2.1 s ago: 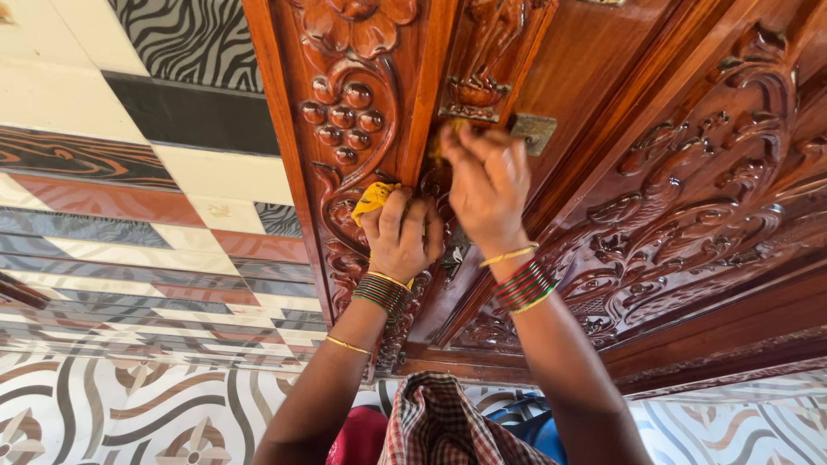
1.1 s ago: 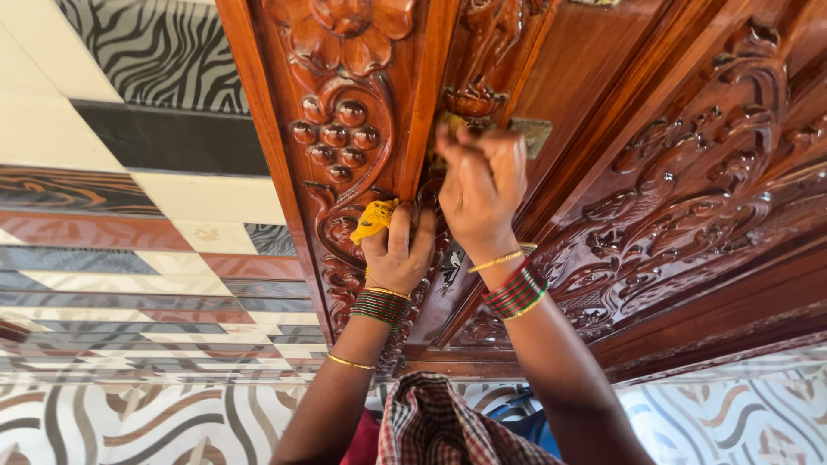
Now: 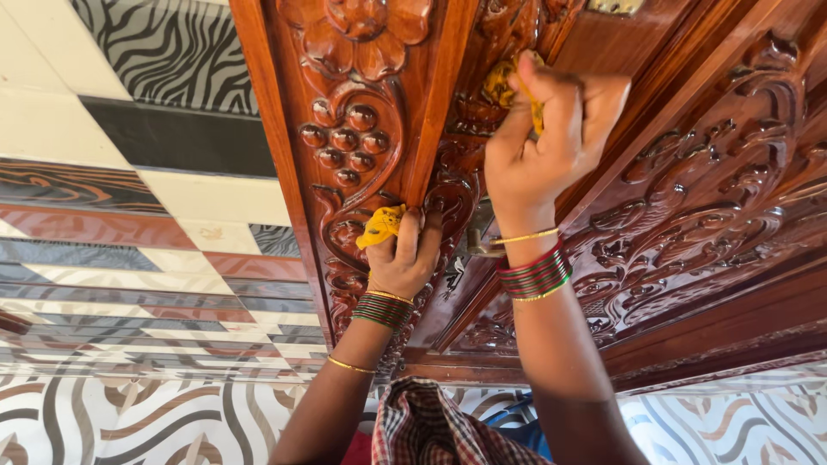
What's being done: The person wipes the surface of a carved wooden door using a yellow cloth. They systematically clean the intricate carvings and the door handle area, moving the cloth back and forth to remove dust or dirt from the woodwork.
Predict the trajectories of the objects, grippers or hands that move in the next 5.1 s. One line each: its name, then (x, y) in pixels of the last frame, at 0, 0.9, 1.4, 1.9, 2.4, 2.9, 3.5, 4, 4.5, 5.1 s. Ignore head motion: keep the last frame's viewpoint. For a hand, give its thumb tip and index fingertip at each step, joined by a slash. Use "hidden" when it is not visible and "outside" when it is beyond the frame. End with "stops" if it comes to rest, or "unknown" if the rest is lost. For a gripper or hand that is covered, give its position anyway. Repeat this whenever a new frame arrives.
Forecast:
bright yellow cloth: (380, 226) (378, 222) (377, 225) (362, 206) (377, 204) (365, 149) (370, 236) (367, 255) (375, 282) (409, 301)
darker yellow crumpled cloth: (514, 90) (515, 42) outside (532, 51) (522, 15) (532, 50) (450, 188) (454, 192) (451, 225) (434, 291)
left hand: (423, 225)/(435, 212) (422, 223)/(434, 210) (422, 224)/(433, 214) (412, 230)/(408, 214) (417, 228)/(410, 196) (426, 182)/(404, 127) (411, 260)/(399, 233) (407, 279)/(391, 249) (398, 305)/(396, 285) (430, 302)/(426, 282)
right hand: (530, 86)/(523, 85) (489, 80)/(502, 64) (536, 39)/(534, 19) (510, 23)/(528, 52) (504, 70)/(527, 71) (514, 19)/(537, 45) (436, 195)/(435, 199) (444, 200)/(446, 204) (438, 237)/(445, 241) (445, 320)/(465, 288)

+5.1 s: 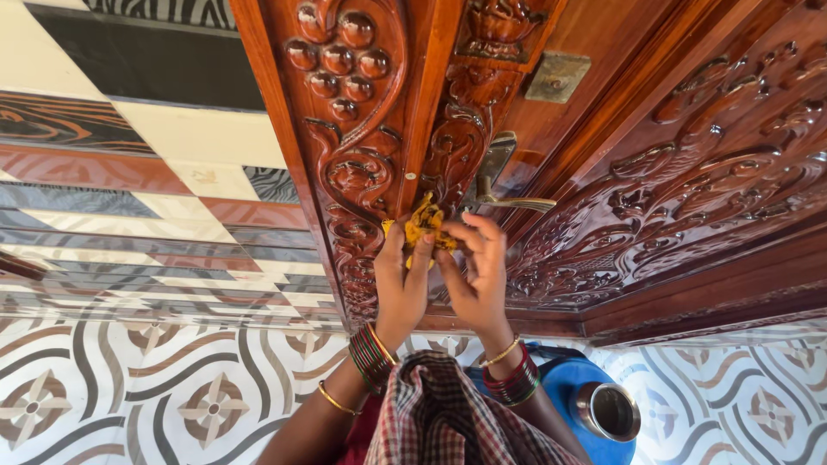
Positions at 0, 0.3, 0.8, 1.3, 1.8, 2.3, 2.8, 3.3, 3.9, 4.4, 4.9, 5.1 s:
bright yellow cloth: (403, 235) (453, 250) (473, 263) (472, 265) (472, 260) (491, 263) (498, 261) (501, 268) (495, 258) (491, 264) (482, 272) (484, 264)
darker yellow crumpled cloth: (430, 223) (453, 224) (436, 198) (446, 184) (448, 183) (478, 178) (474, 194) (481, 185) (464, 201) (449, 217) (445, 231) (441, 231)
left hand: (427, 236)/(423, 216) (448, 244)/(438, 223) (440, 228)/(439, 208) (448, 208)/(445, 185) (451, 213)/(450, 191) (471, 212)/(473, 184) (478, 229)/(480, 194) (488, 211)/(494, 185) (474, 223)/(468, 199) (461, 249)/(452, 217) (448, 252)/(449, 235) (451, 250)/(451, 234)
right hand: (442, 255)/(465, 220) (451, 259)/(465, 229) (476, 255)/(486, 240) (483, 252)/(493, 237) (485, 239)/(495, 226) (505, 245)/(514, 233) (510, 246)/(520, 235) (512, 249)/(522, 240) (507, 250)/(518, 239) (510, 245)/(520, 233) (500, 251)/(511, 240) (495, 253)/(508, 241)

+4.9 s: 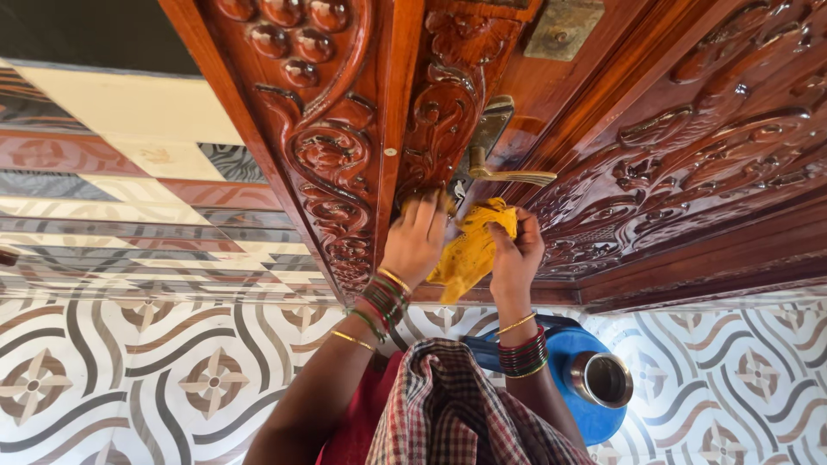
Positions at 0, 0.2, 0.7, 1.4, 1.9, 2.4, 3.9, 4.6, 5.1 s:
bright yellow cloth: (473, 245) (475, 237) (471, 233) (486, 248) (485, 232) (476, 232) (423, 230) (386, 239) (381, 241)
darker yellow crumpled cloth: (433, 201) (429, 202) (431, 202) (426, 196) (433, 204) (421, 209) (310, 127) (289, 151) (289, 131)
left hand: (437, 224)/(437, 206) (440, 223)/(440, 205) (443, 231)/(445, 212) (427, 206)/(423, 199) (442, 220)/(442, 210) (434, 230)/(433, 218) (329, 165)/(328, 126) (318, 184)/(316, 145) (316, 173)/(318, 153)
right hand: (492, 223)/(504, 211) (487, 226)/(501, 212) (481, 219)/(494, 207) (508, 230)/(522, 219) (507, 220)/(520, 208) (494, 223)/(508, 210) (440, 210)/(452, 196) (411, 212)/(424, 195) (405, 214)/(420, 198)

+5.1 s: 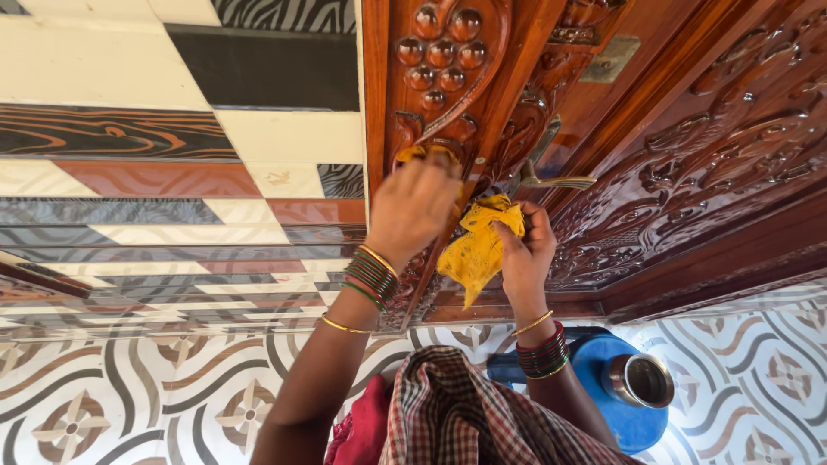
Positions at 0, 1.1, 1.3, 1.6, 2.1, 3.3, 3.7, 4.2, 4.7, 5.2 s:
bright yellow cloth: (478, 247) (488, 252) (487, 254) (492, 256) (504, 241) (525, 132) (554, 53) (527, 134) (526, 161) (530, 170)
darker yellow crumpled cloth: (429, 158) (456, 193) (435, 200) (455, 177) (447, 151) (452, 138) (485, 52) (463, 141) (464, 158) (461, 141)
left hand: (449, 189)/(454, 173) (452, 203)/(455, 180) (464, 219)/(466, 199) (458, 196)/(468, 170) (461, 174)/(468, 156) (467, 172)/(475, 139) (481, 81)/(502, 33) (477, 170)/(486, 136) (489, 188)/(497, 156) (482, 181)/(491, 147)
right hand: (499, 222)/(511, 207) (507, 231)/(517, 217) (503, 234)/(514, 218) (518, 230)/(529, 215) (530, 219)/(541, 203) (502, 167)/(511, 135) (557, 71)/outside (520, 155)/(523, 125) (534, 169)/(528, 151) (526, 171)/(540, 144)

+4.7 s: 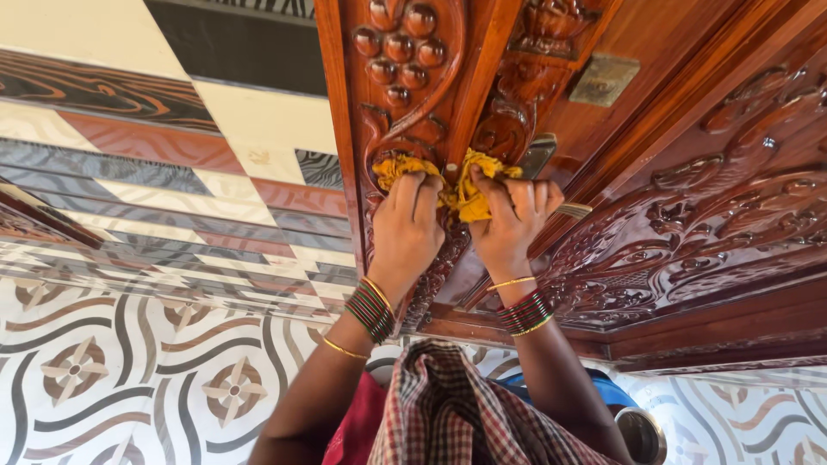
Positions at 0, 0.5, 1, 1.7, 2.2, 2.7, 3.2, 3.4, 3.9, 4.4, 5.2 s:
bright yellow cloth: (476, 185) (476, 195) (486, 156) (441, 157) (459, 128) (421, 150) (409, 174) (408, 173) (417, 167) (417, 172) (387, 194)
darker yellow crumpled cloth: (406, 172) (398, 154) (434, 120) (362, 104) (365, 90) (369, 75) (366, 72) (455, 3) outside (376, 82) (356, 127)
left hand: (431, 206)/(437, 175) (419, 198)/(425, 164) (416, 146)/(431, 111) (390, 151)/(391, 112) (417, 112)/(413, 63) (390, 117)/(389, 71) (400, 110)/(402, 72) (416, 17)/outside outside (393, 135)/(395, 96) (368, 183)/(364, 150)
right hand: (483, 195)/(477, 175) (474, 195)/(486, 170) (485, 154)/(495, 133) (449, 161)/(472, 124) (452, 122)/(480, 104) (428, 161)/(436, 151) (415, 169)/(422, 146) (411, 172)/(425, 145) (417, 164)/(437, 138) (417, 166)/(434, 135) (402, 187)/(402, 161)

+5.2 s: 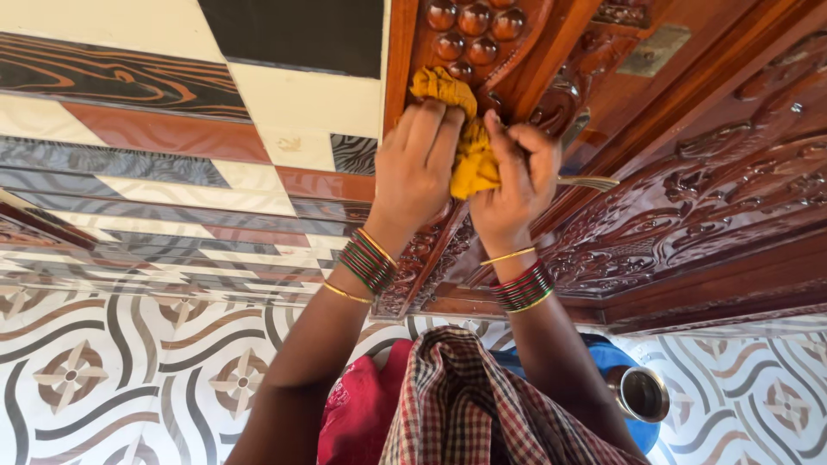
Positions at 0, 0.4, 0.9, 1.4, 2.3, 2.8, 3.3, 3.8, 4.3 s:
bright yellow cloth: (474, 160) (444, 224) (437, 236) (427, 222) (428, 249) (416, 283) (369, 220) (366, 221) (358, 233)
darker yellow crumpled cloth: (443, 92) (421, 181) (418, 193) (400, 180) (394, 223) (415, 223) (416, 185) (393, 183) (396, 175)
left hand: (451, 151)/(452, 115) (432, 212)/(434, 186) (428, 226)/(429, 202) (414, 212)/(410, 196) (402, 240)/(401, 236) (411, 280)/(427, 239) (360, 212)/(366, 190) (365, 201)/(361, 194) (355, 213)/(353, 206)
right hand: (486, 153)/(495, 123) (458, 211)/(452, 196) (442, 233)/(445, 223) (428, 211)/(434, 204) (433, 252)/(437, 234) (428, 252)/(430, 220) (404, 200)/(397, 193) (392, 207)/(379, 189) (391, 201)/(382, 193)

